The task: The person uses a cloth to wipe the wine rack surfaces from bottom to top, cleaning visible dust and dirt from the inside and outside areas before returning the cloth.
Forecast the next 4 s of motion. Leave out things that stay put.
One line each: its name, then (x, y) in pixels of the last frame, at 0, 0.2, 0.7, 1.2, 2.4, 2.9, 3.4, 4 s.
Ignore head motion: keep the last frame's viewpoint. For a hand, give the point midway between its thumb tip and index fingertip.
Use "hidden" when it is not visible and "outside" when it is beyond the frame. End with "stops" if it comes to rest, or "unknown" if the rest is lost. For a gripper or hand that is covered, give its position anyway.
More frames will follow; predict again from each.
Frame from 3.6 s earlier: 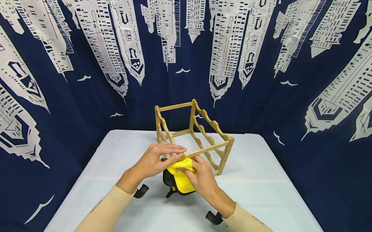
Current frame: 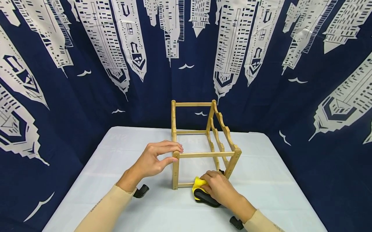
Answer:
yellow and black cleaning cloth: (203, 192) (201, 191) (186, 192) (188, 182) (186, 160) (185, 161) (191, 161) (211, 161)
right hand: (205, 184) (201, 183) (184, 184) (192, 174) (189, 153) (185, 158) (194, 159) (213, 158)

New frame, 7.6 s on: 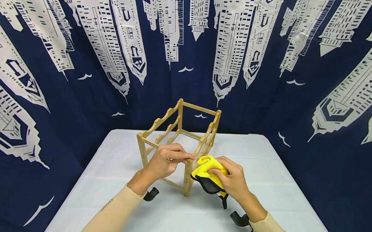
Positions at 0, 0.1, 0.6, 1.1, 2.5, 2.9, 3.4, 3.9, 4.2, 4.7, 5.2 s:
wooden wine rack: (180, 143) (180, 143) (180, 143) (180, 143) (180, 143) (181, 144) (181, 146) (185, 147) (187, 147) (192, 147) (197, 147)
yellow and black cleaning cloth: (208, 174) (204, 175) (193, 179) (193, 201) (219, 162) (221, 161) (228, 162) (231, 164) (231, 164) (228, 164) (223, 167)
left hand: (195, 158) (194, 158) (193, 159) (194, 159) (198, 157) (198, 159) (189, 163) (180, 162) (176, 160) (173, 158) (170, 153)
right hand: (213, 166) (210, 167) (197, 175) (194, 195) (224, 154) (231, 152) (238, 154) (242, 156) (241, 156) (238, 156) (233, 160)

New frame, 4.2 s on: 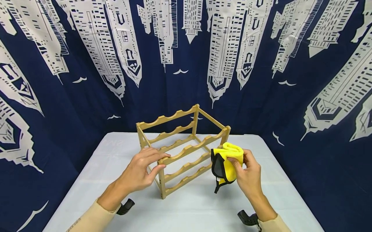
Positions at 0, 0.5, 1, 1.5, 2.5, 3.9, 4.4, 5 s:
wooden wine rack: (183, 147) (187, 147) (192, 147) (198, 146) (198, 146) (193, 140) stops
yellow and black cleaning cloth: (226, 163) (223, 163) (218, 166) (205, 173) (163, 181) (164, 179) (172, 179) (179, 179)
left hand: (171, 160) (168, 158) (166, 154) (164, 148) (165, 146) (165, 141) stops
right hand: (235, 155) (232, 156) (228, 159) (212, 167) (168, 175) (165, 173) (175, 173) (181, 172)

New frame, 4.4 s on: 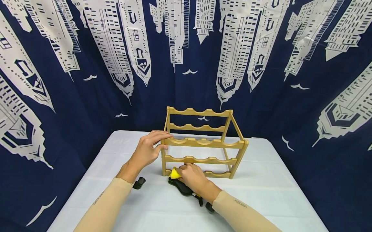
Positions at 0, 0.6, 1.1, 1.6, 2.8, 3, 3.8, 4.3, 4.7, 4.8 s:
yellow and black cleaning cloth: (179, 180) (186, 181) (177, 180) (179, 182) (230, 184) (231, 183) (206, 176) (177, 166) (170, 165) (169, 164)
right hand: (181, 175) (188, 173) (179, 173) (181, 175) (234, 175) (235, 174) (210, 166) (181, 155) (174, 152) (173, 152)

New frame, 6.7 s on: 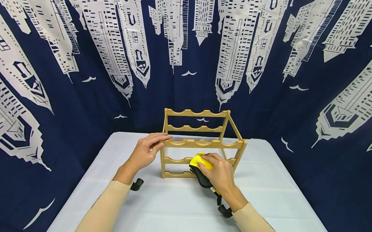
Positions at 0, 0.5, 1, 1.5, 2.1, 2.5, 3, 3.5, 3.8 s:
yellow and black cleaning cloth: (201, 169) (222, 167) (232, 168) (208, 168) (181, 171) (169, 174) (181, 176) (202, 177) (210, 175)
right hand: (204, 159) (226, 158) (236, 159) (213, 159) (186, 162) (173, 166) (186, 167) (211, 166) (220, 166)

